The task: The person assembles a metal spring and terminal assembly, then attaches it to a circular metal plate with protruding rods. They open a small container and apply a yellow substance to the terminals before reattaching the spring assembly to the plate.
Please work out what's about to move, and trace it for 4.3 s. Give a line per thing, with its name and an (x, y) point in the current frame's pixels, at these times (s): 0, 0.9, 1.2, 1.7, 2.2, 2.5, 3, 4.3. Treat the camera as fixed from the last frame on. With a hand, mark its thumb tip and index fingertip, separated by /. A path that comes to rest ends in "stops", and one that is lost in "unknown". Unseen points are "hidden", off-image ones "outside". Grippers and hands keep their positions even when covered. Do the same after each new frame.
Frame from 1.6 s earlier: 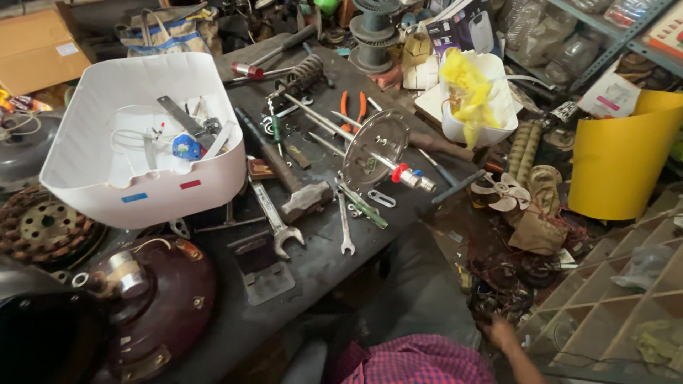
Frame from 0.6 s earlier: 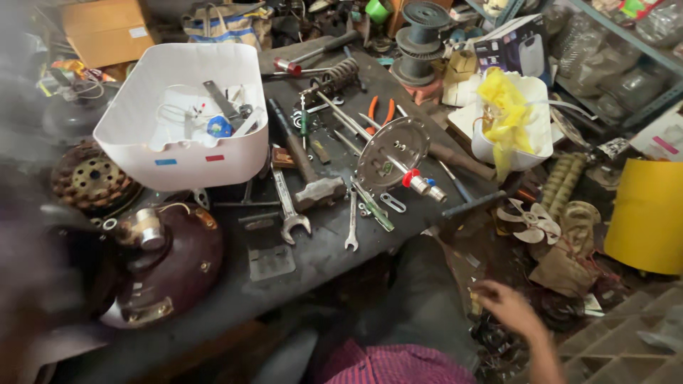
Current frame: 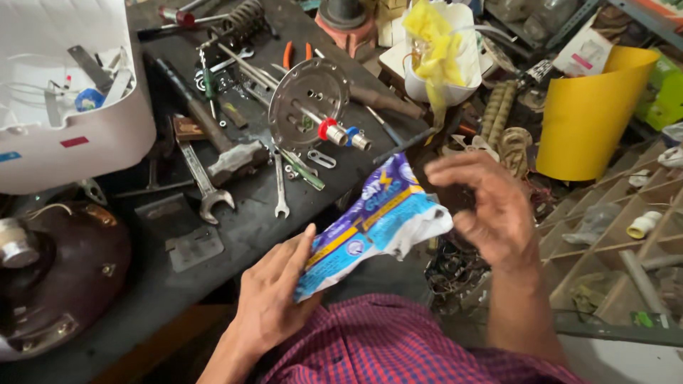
blue and purple plastic pouch: (368, 226) (387, 249) (371, 266) (377, 265) (376, 243) (391, 251) (385, 260) hidden
coiled metal heating element: hidden (400, 234) (392, 236) (403, 239) (463, 179) (458, 182) (366, 224) (290, 257)
round metal flange cap: hidden (391, 241) (388, 237) (398, 243) (519, 167) (513, 168) (402, 194) (311, 223)
left hand: (319, 286)/(310, 226) (366, 303)/(339, 216) (356, 297)/(325, 211) (363, 299)/(334, 214) (342, 285)/(331, 212) (387, 284)/(362, 209) (351, 269)/(337, 202) (275, 295)/(286, 238)
right hand: (442, 217)/(433, 177) (430, 191)/(417, 183) (389, 242)/(375, 221) (406, 240)/(399, 226) (548, 158)/(548, 159) (546, 160)/(548, 150) (412, 186)/(412, 168) (319, 221)/(321, 179)

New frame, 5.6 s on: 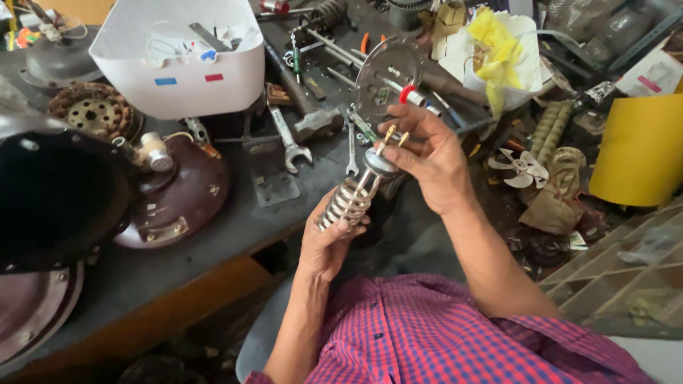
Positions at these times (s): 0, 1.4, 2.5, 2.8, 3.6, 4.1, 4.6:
coiled metal heating element: (361, 189) (400, 189) (404, 185) stops
round metal flange cap: (381, 161) (419, 168) (425, 165) stops
left hand: (346, 222)/(350, 185) (387, 221)/(382, 190) (392, 215)/(385, 185) stops
right hand: (387, 153)/(392, 112) (423, 156)/(431, 119) (434, 156)/(439, 124) (440, 155)/(443, 124) stops

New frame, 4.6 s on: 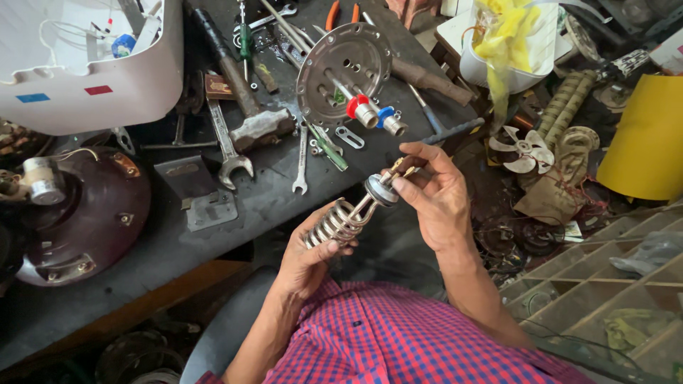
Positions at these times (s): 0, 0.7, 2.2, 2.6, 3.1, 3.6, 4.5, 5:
coiled metal heating element: (356, 210) (359, 209) (363, 220) (361, 224) (364, 226) (361, 225) (345, 219) (350, 227)
round metal flange cap: (381, 189) (384, 187) (398, 197) (407, 195) (406, 200) (426, 184) (409, 115) (409, 115)
left hand: (338, 245)/(341, 203) (339, 244)/(343, 202) (340, 252)/(349, 209) (340, 256)/(351, 211) (340, 259)/(352, 212) (333, 262)/(348, 212) (317, 258)/(339, 210) (324, 261)/(343, 209)
right hand: (395, 185)/(404, 149) (411, 167)/(423, 138) (407, 224)/(388, 183) (415, 219)/(398, 178) (411, 228)/(391, 184) (424, 209)/(411, 165) (405, 184)/(390, 138) (383, 227)/(361, 176)

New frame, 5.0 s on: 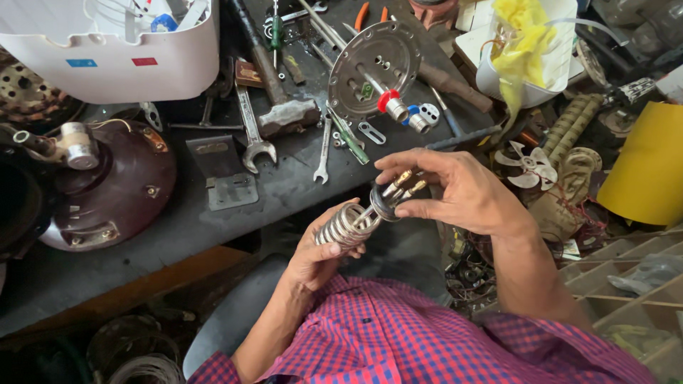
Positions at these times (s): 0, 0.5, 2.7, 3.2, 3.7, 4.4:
coiled metal heating element: (365, 217) (371, 212) (390, 229) (393, 237) (382, 255) (378, 266)
small white jar: hidden hidden hidden hidden (660, 216) (392, 241)
yellow applicator lid: hidden hidden hidden hidden outside (409, 230)
left hand: (337, 249)/(356, 202) (345, 251)/(370, 202) (388, 265)/(400, 236) (394, 271)/(402, 238) (391, 287)/(390, 251) (395, 289)/(370, 228)
right hand: (400, 216)/(381, 166) (405, 211)/(396, 149) unknown

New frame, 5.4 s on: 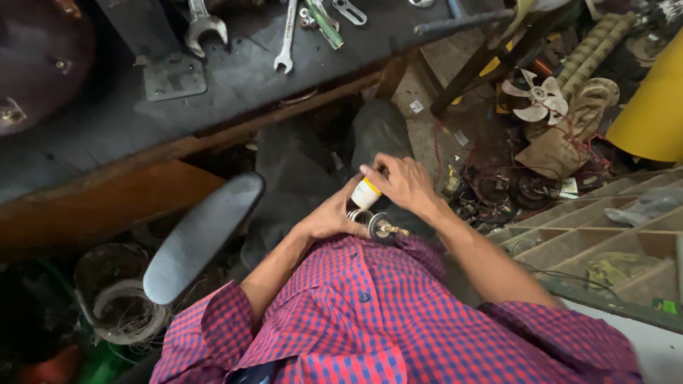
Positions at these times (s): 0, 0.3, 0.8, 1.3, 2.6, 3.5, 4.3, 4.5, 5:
coiled metal heating element: (374, 225) (370, 222) (369, 215) (359, 224) (365, 238) (355, 231) stops
small white jar: (365, 194) (359, 191) (351, 186) (356, 187) (362, 200) stops
yellow applicator lid: (375, 182) (368, 182) (358, 175) (363, 173) (369, 186) (369, 180) (373, 183) stops
left hand: (370, 235)/(370, 174) (372, 207)/(371, 179) (363, 196)/(360, 187) (364, 206)/(371, 196) (371, 216)/(374, 206) (371, 213)/(379, 205) stops
right hand: (363, 170)/(377, 171) (360, 165)/(375, 169) (343, 162)/(362, 164) (349, 176)/(357, 168) (354, 186)/(375, 187) (370, 192)/(378, 179) (376, 199)/(359, 176) (375, 198)/(368, 175) (377, 204)/(362, 181)

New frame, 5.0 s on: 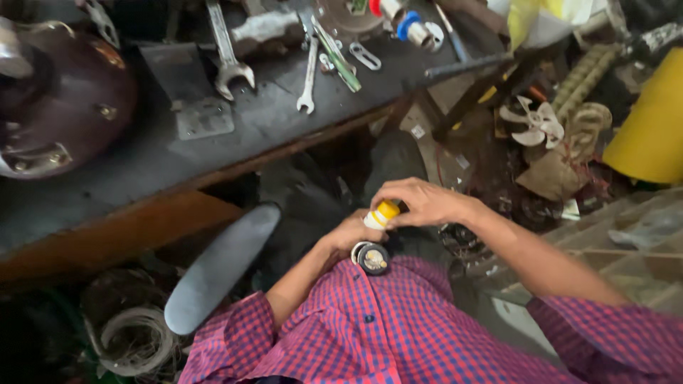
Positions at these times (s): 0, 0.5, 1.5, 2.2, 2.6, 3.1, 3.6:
coiled metal heating element: (370, 257) (371, 260) (374, 237) (335, 206) (282, 194) (244, 190) (246, 173)
small white jar: (377, 220) (377, 225) (280, 79) stops
yellow applicator lid: (388, 209) (391, 215) (272, 59) (285, 35) (297, 35) (305, 42) (316, 79)
left hand: (384, 238)/(390, 227) (388, 244)/(393, 229) (376, 261)/(384, 242) (347, 210)/(340, 208) (293, 197)/(286, 203) (253, 191)/(246, 193) (254, 177)/(246, 181)
right hand: (391, 230)/(375, 207) (392, 233)/(378, 214) (282, 81)/(260, 53) (286, 57)/(259, 15) (292, 53)/(284, 9) (307, 55)/(301, 22) (326, 80)/(314, 60)

